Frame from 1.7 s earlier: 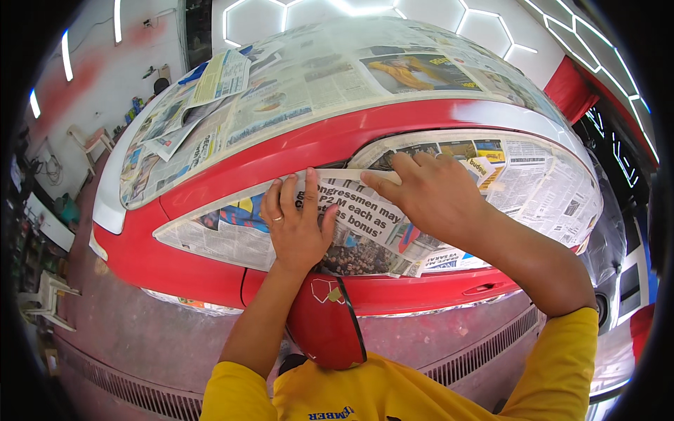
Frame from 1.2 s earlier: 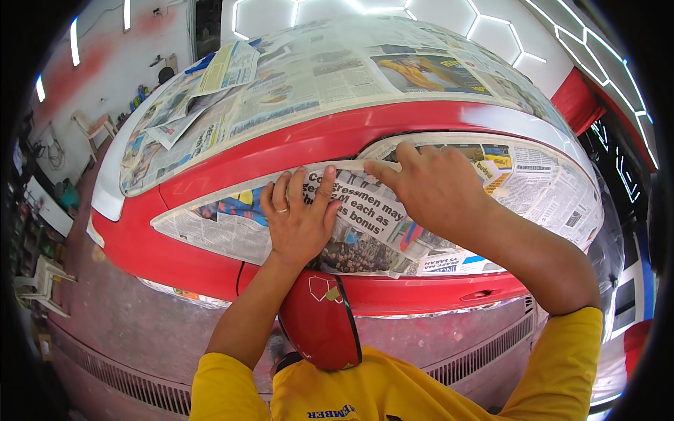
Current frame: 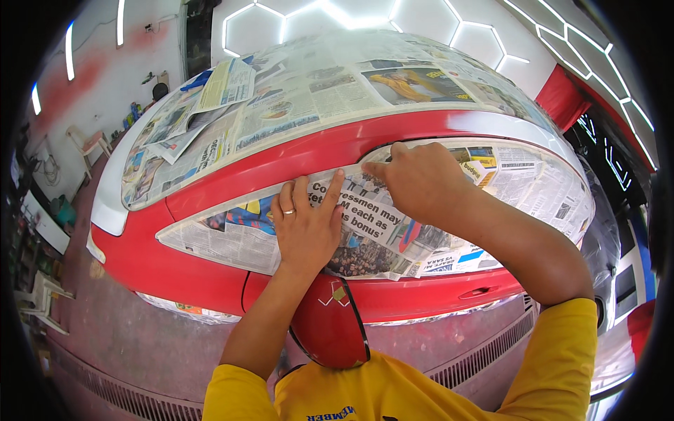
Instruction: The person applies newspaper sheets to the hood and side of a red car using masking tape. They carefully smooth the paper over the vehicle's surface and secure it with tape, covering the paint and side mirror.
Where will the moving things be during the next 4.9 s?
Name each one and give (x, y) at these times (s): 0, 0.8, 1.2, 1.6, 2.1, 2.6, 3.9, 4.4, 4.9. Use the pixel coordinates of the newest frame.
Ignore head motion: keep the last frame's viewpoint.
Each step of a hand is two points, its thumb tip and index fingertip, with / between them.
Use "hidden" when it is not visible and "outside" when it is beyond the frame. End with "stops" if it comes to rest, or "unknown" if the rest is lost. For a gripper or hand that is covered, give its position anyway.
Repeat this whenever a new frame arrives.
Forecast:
roll of masking tape: hidden hidden hidden hidden (445, 163) hidden hidden hidden (458, 171)
left hand: (337, 209)/(341, 174) (350, 209)/(353, 168) (379, 213)/(363, 166) (389, 214)/(364, 165) (389, 176)/(364, 138) (394, 186)/(379, 151) (400, 224)/(401, 173) (378, 219)/(359, 173) (437, 204)/(420, 152)
right hand: (393, 182)/(375, 169) (395, 185)/(370, 167) (399, 179)/(386, 150) (451, 179)/(433, 167) (449, 179)/(425, 166) (441, 171)/(420, 159) (445, 175)/(427, 164) (445, 175)/(425, 163) (456, 163)/(447, 150)

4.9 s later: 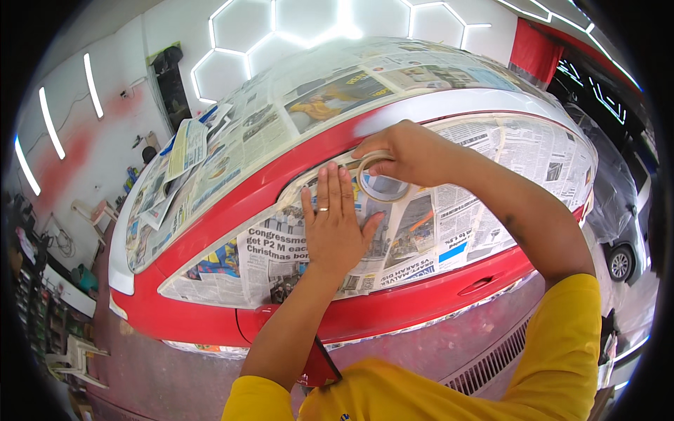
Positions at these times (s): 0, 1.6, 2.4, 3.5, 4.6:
roll of masking tape: (383, 177) hidden (349, 270) (390, 275) (407, 346)
left hand: (380, 215)/(342, 169) (398, 189)/(376, 137) (346, 256)/(341, 215) (364, 256)/(361, 233) (389, 259)/(382, 243)
right hand: (377, 169)/(365, 158) (584, 212)/(593, 203) (337, 271)/(340, 252) (387, 273)/(399, 249) (409, 339)/(424, 318)

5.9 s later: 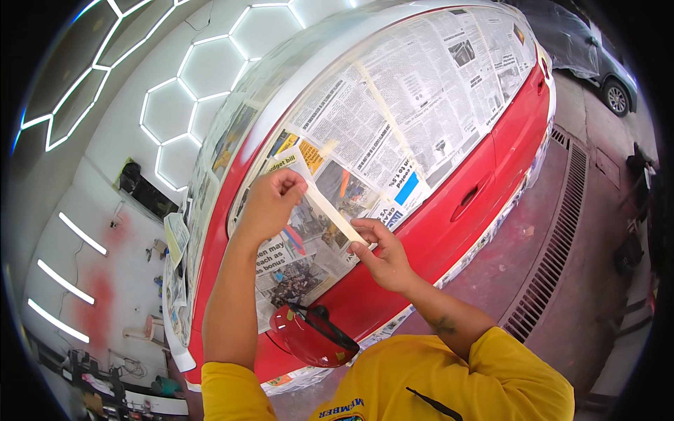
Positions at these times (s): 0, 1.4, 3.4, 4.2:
roll of masking tape: (363, 240) hidden (316, 244) (366, 274)
left hand: (305, 187)/(304, 188) (299, 190)/(306, 152) (319, 235)/(328, 202) (341, 276)/(343, 265)
right hand: (353, 245)/(351, 223) (324, 202)/(320, 190) (303, 265)/(292, 254) (367, 297)/(364, 262)

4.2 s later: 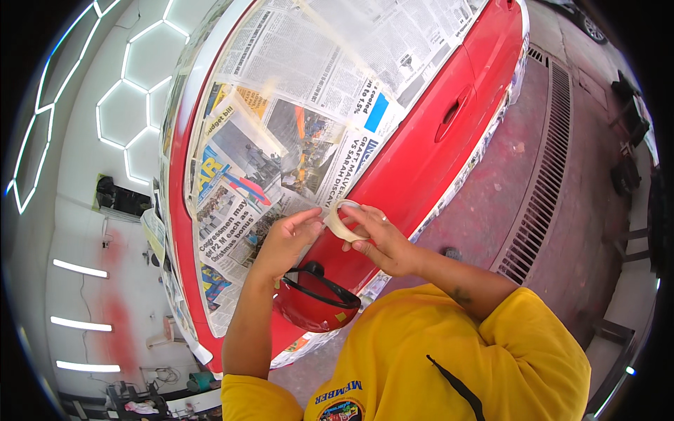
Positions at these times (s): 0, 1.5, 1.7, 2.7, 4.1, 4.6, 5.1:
roll of masking tape: (345, 220) hidden hidden hidden hidden hidden (534, 231)
left hand: (319, 229)/(320, 215) (272, 189)/(270, 189) (272, 188)/(269, 189) (308, 233)/(306, 193) (321, 245)/(323, 205) (289, 231)/(283, 189) (465, 277)/(449, 260)
right hand: (353, 247)/(340, 208) (326, 221)/(306, 202) (326, 218)/(304, 197) (355, 226)/(340, 209) (493, 328)/(498, 324) (527, 273)/(528, 272) (534, 237)/(534, 219)

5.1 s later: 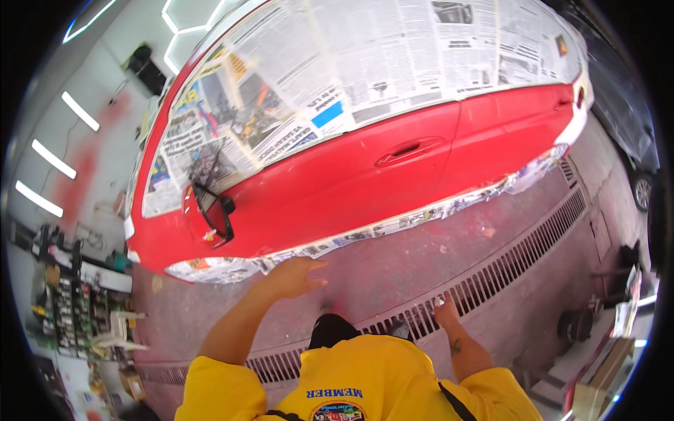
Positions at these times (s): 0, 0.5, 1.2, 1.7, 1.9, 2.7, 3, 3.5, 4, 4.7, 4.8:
roll of masking tape: (439, 301) (400, 278) (423, 246) (431, 248) (440, 250) hidden hidden (384, 262) (392, 263) (340, 209) (330, 199)
left hand: (322, 279)/(322, 260) (328, 284)/(323, 276) (362, 267)/(355, 256) (409, 233)/(402, 228) (539, 170)/(545, 184) (609, 213)/(611, 202) (601, 235)/(604, 220) (479, 359)/(507, 326) (260, 186)/(240, 182) (219, 173)/(202, 183) (213, 176)/(200, 189)
right hand: (435, 306)/(447, 293) (396, 280)/(401, 280) (422, 249)/(424, 250) (433, 253)/(432, 243) (438, 253)/(437, 244) (421, 243)/(415, 236) (412, 255)/(406, 247) (379, 268)/(377, 259) (385, 266)/(384, 262) (396, 241)/(392, 235) (386, 227)/(381, 222)

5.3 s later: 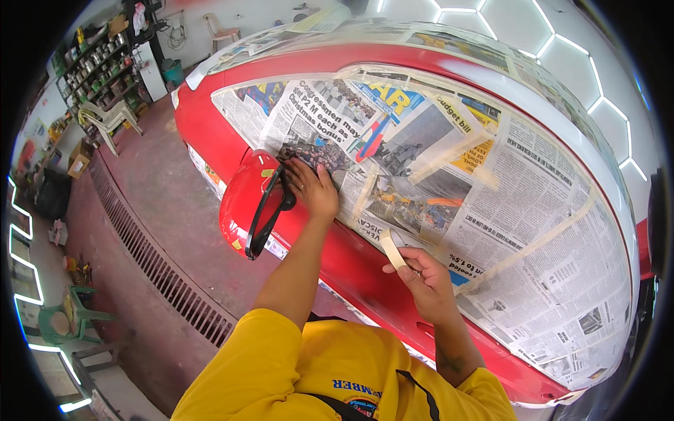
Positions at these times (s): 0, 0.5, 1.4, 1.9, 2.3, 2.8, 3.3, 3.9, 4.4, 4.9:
roll of masking tape: (394, 254) (372, 237) (416, 223) (369, 201) (359, 193) (355, 190) hidden hidden hidden hidden
left hand: (320, 165)/(291, 159) (325, 219)/(320, 205) (304, 172)/(298, 170) (309, 174)/(276, 169) (308, 167)/(269, 166) (310, 170)/(269, 162) (302, 179)/(272, 163) (293, 166)/(278, 163) (302, 163)/(279, 163) (317, 164)/(280, 162)
right hand: (400, 272)/(394, 252) (377, 248)/(371, 237) (406, 229)/(403, 205) (364, 210)/(363, 192) (358, 204)/(356, 187) (358, 200)/(360, 195) (376, 209)/(370, 196) (381, 215)/(374, 201) (385, 215)/(374, 197) (389, 194)/(377, 178)

